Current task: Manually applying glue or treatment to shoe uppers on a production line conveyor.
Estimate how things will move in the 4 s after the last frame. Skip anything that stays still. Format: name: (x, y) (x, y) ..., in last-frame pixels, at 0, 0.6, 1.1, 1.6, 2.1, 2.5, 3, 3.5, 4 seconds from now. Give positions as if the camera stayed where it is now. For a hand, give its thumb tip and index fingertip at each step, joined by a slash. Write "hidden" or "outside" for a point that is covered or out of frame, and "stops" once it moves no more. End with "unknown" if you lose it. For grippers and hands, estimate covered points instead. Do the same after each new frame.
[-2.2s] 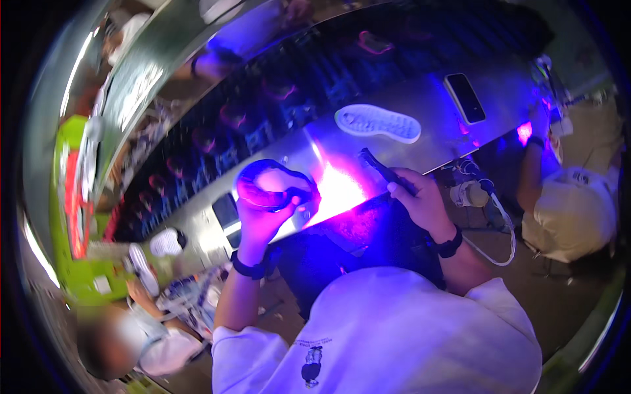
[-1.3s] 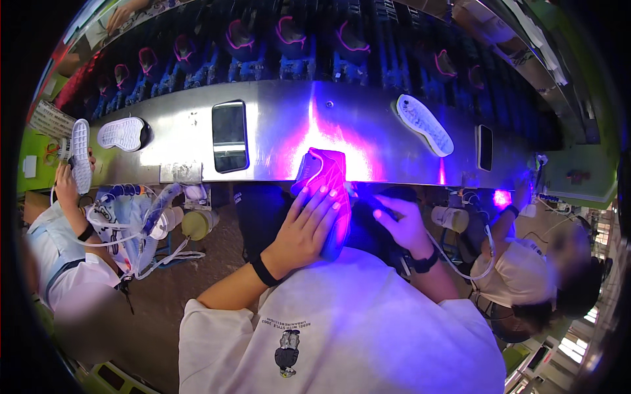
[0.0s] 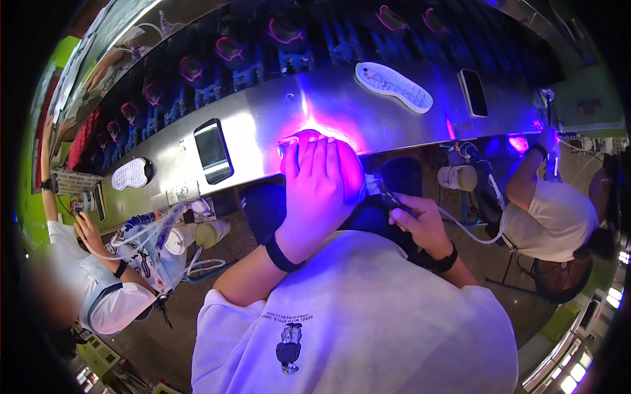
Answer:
black glue brush with hose: (390, 199) (403, 150) (381, 131) (392, 128) (399, 170) (385, 151) (403, 178) (416, 157) (392, 138)
dark shoe upper with pink trim: (330, 169) (332, 126) (315, 122) (342, 160) (354, 175) (345, 173) (321, 153) (345, 168) (327, 155)
left hand: (353, 180)/(333, 137) (362, 146)/(338, 99) (313, 160)/(298, 100) (354, 202)/(349, 140) (359, 182)/(353, 157) (345, 173)/(339, 152) (322, 153)/(314, 138) (322, 145)/(341, 149) (307, 154)/(350, 159)
right hand: (391, 214)/(384, 197) (408, 168)/(404, 145) (380, 141)/(376, 128) (397, 146)/(393, 121) (402, 186)/(398, 168) (389, 164)/(384, 146) (408, 195)/(402, 178) (424, 171)/(420, 146) (399, 153)/(388, 131)

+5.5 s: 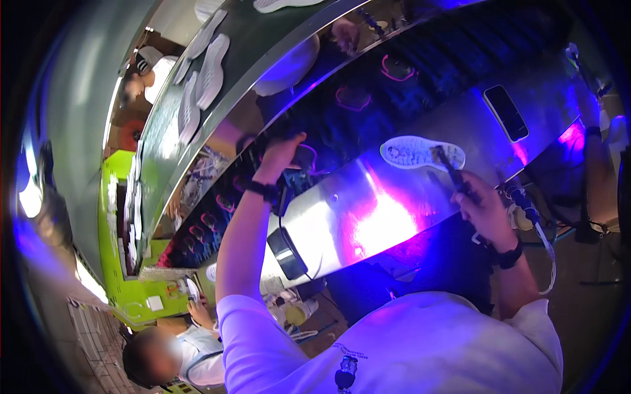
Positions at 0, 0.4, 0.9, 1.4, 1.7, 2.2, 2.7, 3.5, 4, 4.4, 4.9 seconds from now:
black glue brush with hose: (454, 173) (450, 184) (462, 191) (444, 185) (413, 214) (391, 228) (405, 247) (426, 263) (447, 259) (431, 227) (418, 210)
dark shoe upper with pink trim: (299, 165) (303, 141) (295, 147) (283, 156) stops
dark shoe upper with pink trim: (398, 67) (398, 67) (391, 73) (348, 208) (319, 274) (349, 281) (349, 275) (355, 283) (373, 270) (351, 242) (338, 237)
left hand: (301, 136)/(299, 140) (325, 95)/(313, 88) (377, 61)/(372, 69) (349, 200)/(344, 183) (359, 261)/(326, 236) (383, 291)/(367, 274) (378, 293)/(370, 274) (393, 282)/(373, 260) (412, 257)/(378, 229) (399, 234)/(362, 205) (365, 252)/(336, 208)
right hand: (457, 198)/(456, 173) (456, 204)/(455, 185) (462, 210)/(466, 190) (448, 204)/(446, 183) (418, 227)/(414, 205) (398, 239)/(393, 221) (409, 257)/(402, 239) (429, 274)/(421, 255) (445, 275)/(440, 253) (439, 239)/(428, 219) (420, 225)/(414, 207)

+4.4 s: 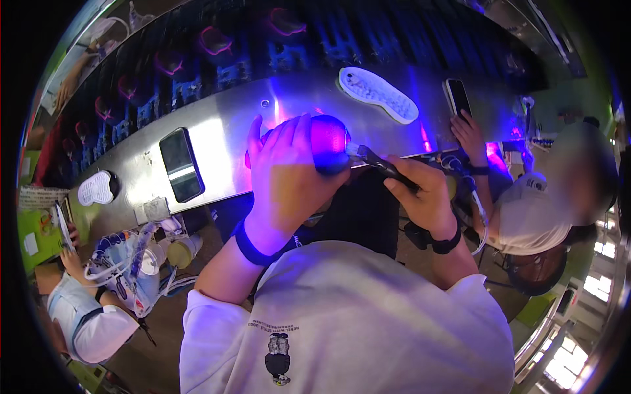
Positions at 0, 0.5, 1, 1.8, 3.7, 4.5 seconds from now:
black glue brush with hose: (383, 166) (362, 147) (384, 152) (387, 201) (369, 152) (375, 164)
dark shoe upper with pink trim: (314, 146) (298, 141) (327, 189) (329, 194) (299, 178) (329, 201)
left hand: (346, 164)/(316, 113) (285, 180)/(271, 111) (333, 238)/(326, 159) (328, 203)/(319, 172) (268, 184)/(311, 192) (323, 227)/(336, 190)
right hand: (386, 182)/(384, 156) (362, 163)/(356, 143) (388, 171)/(381, 142) (389, 214)/(380, 194) (381, 166)/(366, 140) (376, 177)/(371, 154)

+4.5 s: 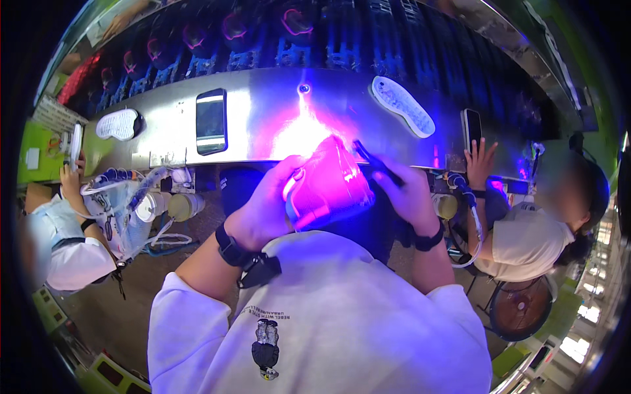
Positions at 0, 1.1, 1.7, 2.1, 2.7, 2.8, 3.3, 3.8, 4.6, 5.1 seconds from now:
black glue brush with hose: (377, 164) (387, 181) (424, 167) (403, 143) (376, 165) (385, 174) (401, 186) (397, 201) (388, 157) (443, 157)
dark shoe upper with pink trim: (327, 185) (304, 169) (184, 143) (155, 161) (309, 160) (318, 158) (335, 160) (336, 161) (343, 150) (314, 38)
left hand: (316, 202)/(336, 175) (290, 176)/(305, 176) (188, 150)/(137, 156) (161, 169)/(116, 183) (294, 170)/(312, 166) (303, 164)/(324, 165) (320, 167)/(349, 171) (323, 170)/(348, 168) (336, 175)/(359, 178) (329, 26)/(319, 10)
right hand: (376, 176)/(376, 155) (396, 204)/(396, 170) (418, 185)/(419, 169) (406, 162)/(408, 138) (385, 184)/(384, 154) (393, 192)/(391, 162) (408, 204)/(409, 175) (400, 216)/(400, 190) (387, 172)/(390, 144) (437, 178)/(440, 157)

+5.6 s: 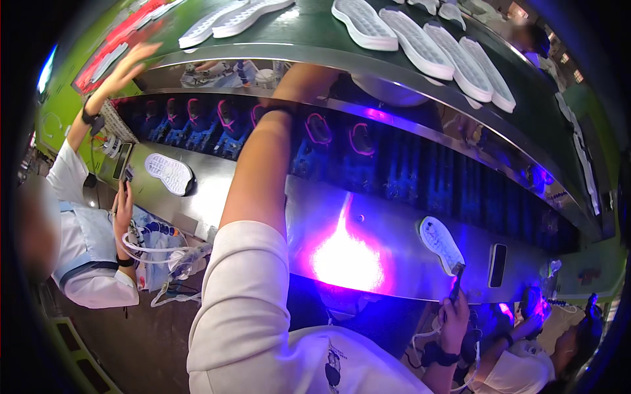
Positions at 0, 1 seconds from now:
black glue brush with hose: (456, 285) (447, 261)
dark shoe upper with pink trim: (259, 117) (279, 308)
left hand: (325, 86)/(318, 71) (271, 285)/(267, 290)
right hand: (445, 302)/(451, 286) (438, 272)/(444, 258)

